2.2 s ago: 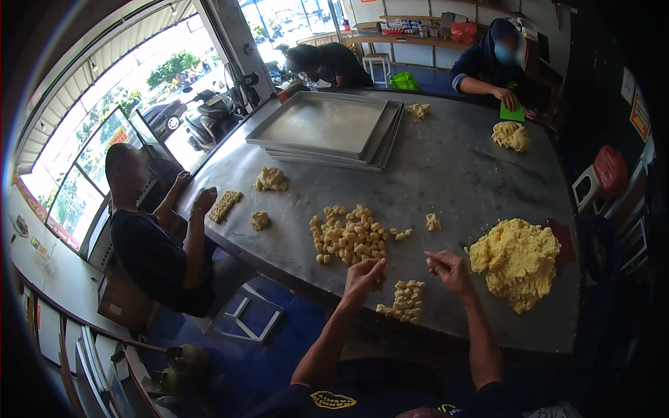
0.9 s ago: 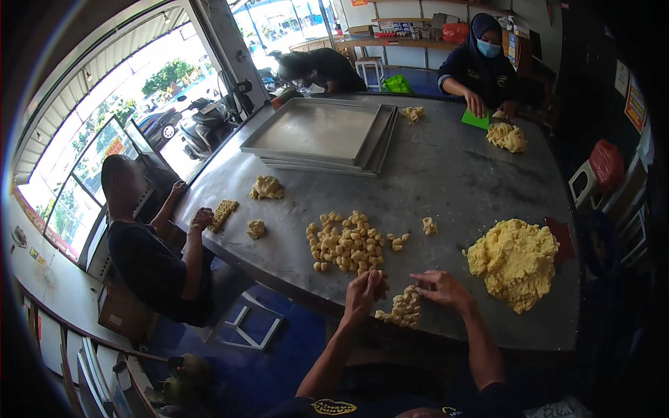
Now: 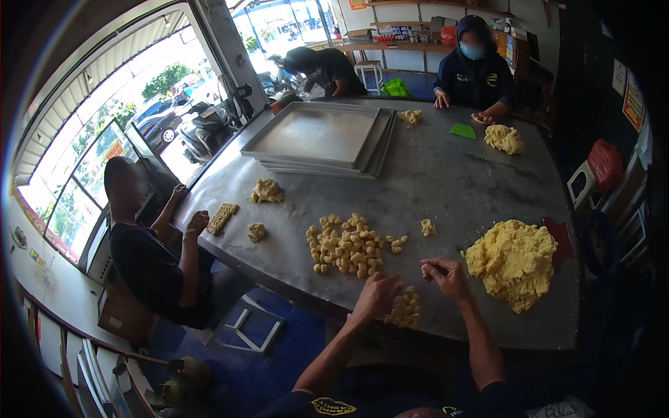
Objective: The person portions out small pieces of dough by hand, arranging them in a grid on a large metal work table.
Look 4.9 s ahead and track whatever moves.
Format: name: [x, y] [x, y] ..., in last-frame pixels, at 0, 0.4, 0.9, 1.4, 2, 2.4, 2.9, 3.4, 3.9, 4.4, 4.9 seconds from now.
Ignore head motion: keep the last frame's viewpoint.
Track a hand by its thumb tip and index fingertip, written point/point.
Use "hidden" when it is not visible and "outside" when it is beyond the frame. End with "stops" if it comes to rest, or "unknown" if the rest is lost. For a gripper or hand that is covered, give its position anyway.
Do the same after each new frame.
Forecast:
left hand: [398, 285]/[395, 275] [413, 292]/[411, 285] [382, 270]/[384, 268] [376, 267]/[385, 271] [388, 275]/[392, 278] [382, 267]/[376, 257] [398, 304]/[398, 296] [364, 270]/[370, 267] [360, 270]/[367, 268] [373, 270]/[370, 263] [405, 307]/[405, 298]
right hand: [427, 269]/[421, 261] [424, 270]/[418, 264] [416, 292]/[406, 269] [418, 298]/[407, 285] [423, 281]/[416, 273] [425, 274]/[417, 267] [423, 279]/[420, 269] [412, 305]/[400, 288] [417, 301]/[407, 287] [417, 283]/[412, 275] [423, 269]/[417, 261]

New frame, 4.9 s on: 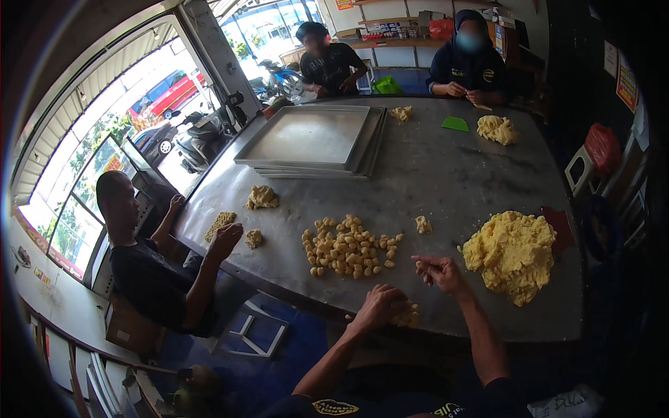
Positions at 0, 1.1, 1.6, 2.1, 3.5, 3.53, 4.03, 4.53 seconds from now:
left hand: [405, 306]/[404, 296] [369, 277]/[371, 275] [382, 278]/[377, 260] [401, 306]/[402, 299] [362, 278]/[365, 275] [360, 278]/[362, 274] [384, 321]/[381, 313] [379, 297]/[377, 289]
right hand: [420, 267]/[413, 259] [415, 313]/[401, 297] [420, 293]/[410, 283] [421, 278]/[416, 271] [410, 315]/[395, 296] [409, 316]/[394, 297] [408, 301]/[399, 290] [416, 271]/[410, 264]

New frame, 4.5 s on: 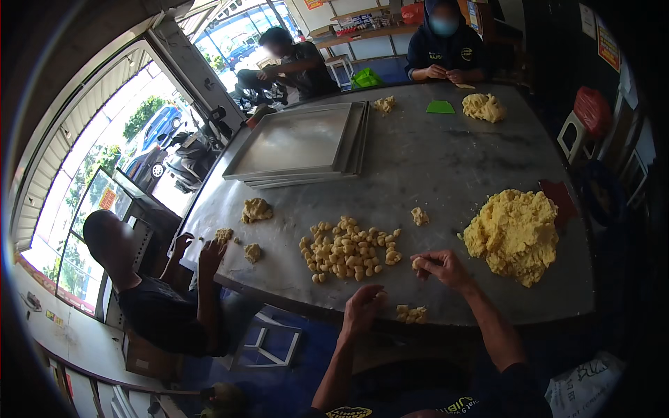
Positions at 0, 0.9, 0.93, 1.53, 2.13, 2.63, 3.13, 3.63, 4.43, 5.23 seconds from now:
small oval dough ball: hidden hidden hidden hidden hidden hidden [420, 269] [422, 261] [413, 248] [405, 244]
left hand: [385, 296]/[381, 288] [369, 277]/[376, 275] [368, 278]/[374, 276] [377, 285]/[378, 281] [382, 306]/[382, 294] [369, 287]/[368, 280] [363, 279]/[370, 274] [358, 279]/[367, 277] [389, 293]/[386, 286] [390, 297]/[387, 289]
right hand: [418, 265]/[412, 259] [425, 268]/[414, 262] [425, 268]/[414, 262] [420, 274]/[414, 264] [424, 316]/[403, 295] [421, 286]/[414, 281] [423, 273]/[413, 262] [421, 263]/[414, 259] [421, 271]/[414, 252] [415, 313]/[406, 306]

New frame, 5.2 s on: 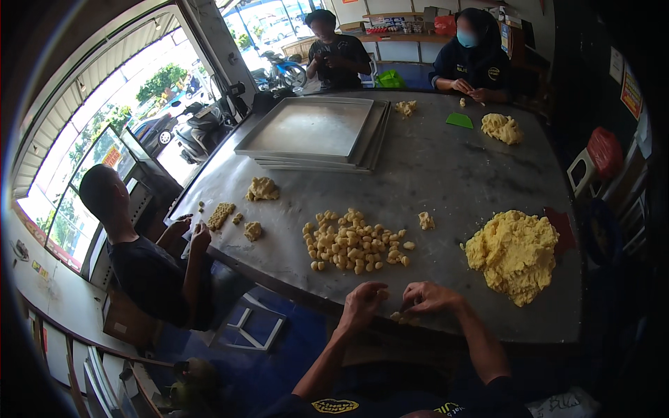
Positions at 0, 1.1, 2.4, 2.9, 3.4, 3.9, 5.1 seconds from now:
small dough ball: hidden [376, 286] [370, 268] hidden hidden hidden hidden
left hand: [386, 295]/[384, 286] [372, 280]/[381, 281] [370, 268]/[380, 271] [390, 289]/[387, 276] [400, 315]/[402, 308] [395, 285]/[398, 282] [412, 286]/[414, 281]
right hand: [407, 314]/[399, 306] [410, 295]/[403, 288] [406, 297]/[397, 280] [414, 328]/[407, 308] [435, 316]/[429, 306] [439, 307]/[438, 301] [438, 297]/[438, 294]

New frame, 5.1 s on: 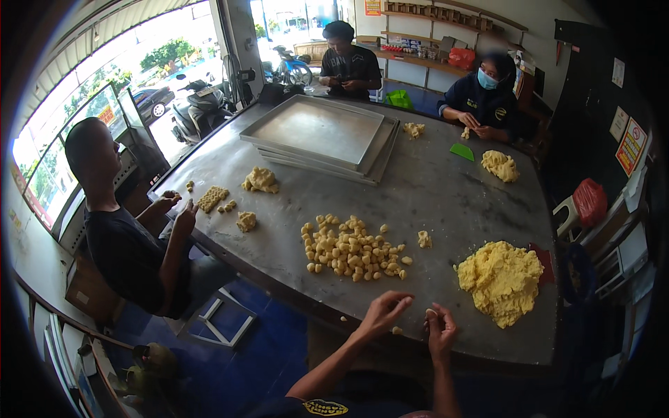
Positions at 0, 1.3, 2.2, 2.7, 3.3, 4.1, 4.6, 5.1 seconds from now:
small ragged dough lump: [424, 239] [424, 239] [424, 239] [423, 244] [411, 281] [430, 257] [429, 256] [447, 237]
small dough ball: [430, 313] hidden [385, 229] hidden hidden hidden hidden hidden
left hand: [408, 299]/[408, 295] [382, 291]/[386, 282] [364, 292]/[363, 288] stops
right hand: [429, 313]/[429, 310] [421, 320]/[418, 314] [384, 239]/[388, 224] [426, 248]/[422, 238] [417, 289]/[410, 275] [437, 259]/[432, 251] [437, 258]/[436, 252] [448, 240]/[449, 230]

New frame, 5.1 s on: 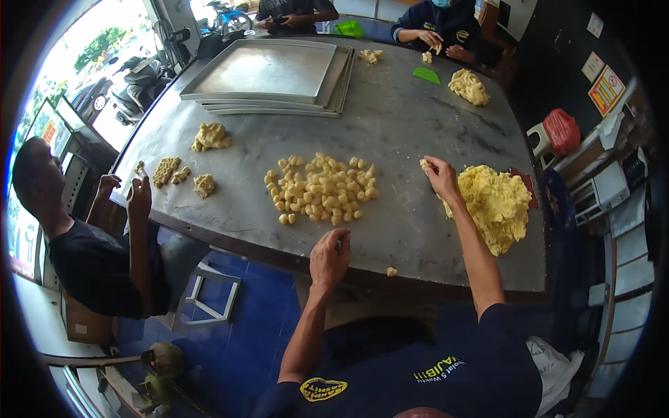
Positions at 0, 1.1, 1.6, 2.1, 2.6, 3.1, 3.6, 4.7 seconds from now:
small ragged dough lump: [424, 164] [412, 195] [412, 197] [412, 196] [411, 196] [412, 196] [414, 197] [404, 155]
small pale dough piece: [391, 272] hidden hidden [372, 233] hidden hidden hidden hidden
left hand: [347, 237]/[345, 233] [392, 280]/[394, 268] [376, 240]/[375, 229] [366, 230]/[369, 228] [368, 232]/[367, 226] [346, 237]/[342, 232] stops
right hand: [424, 167]/[425, 156] [419, 201]/[412, 189] [412, 206]/[410, 190] [412, 206]/[410, 191] [412, 206]/[410, 190] [412, 203]/[409, 190] [409, 205]/[412, 191] [406, 158]/[403, 152]

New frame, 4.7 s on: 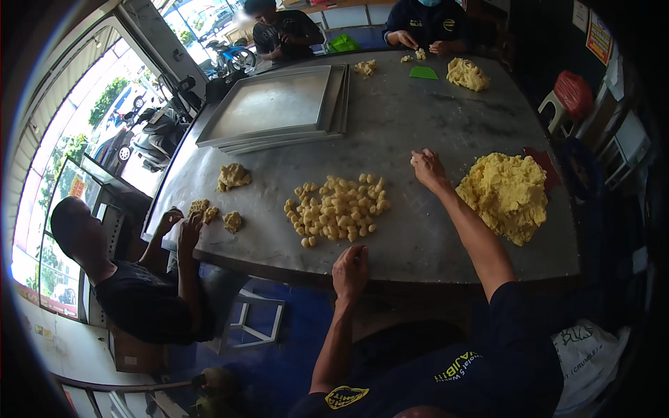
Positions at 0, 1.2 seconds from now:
small ragged dough lump: [414, 160] [400, 85]
right hand: [417, 161]/[414, 156] [388, 131]/[386, 129]

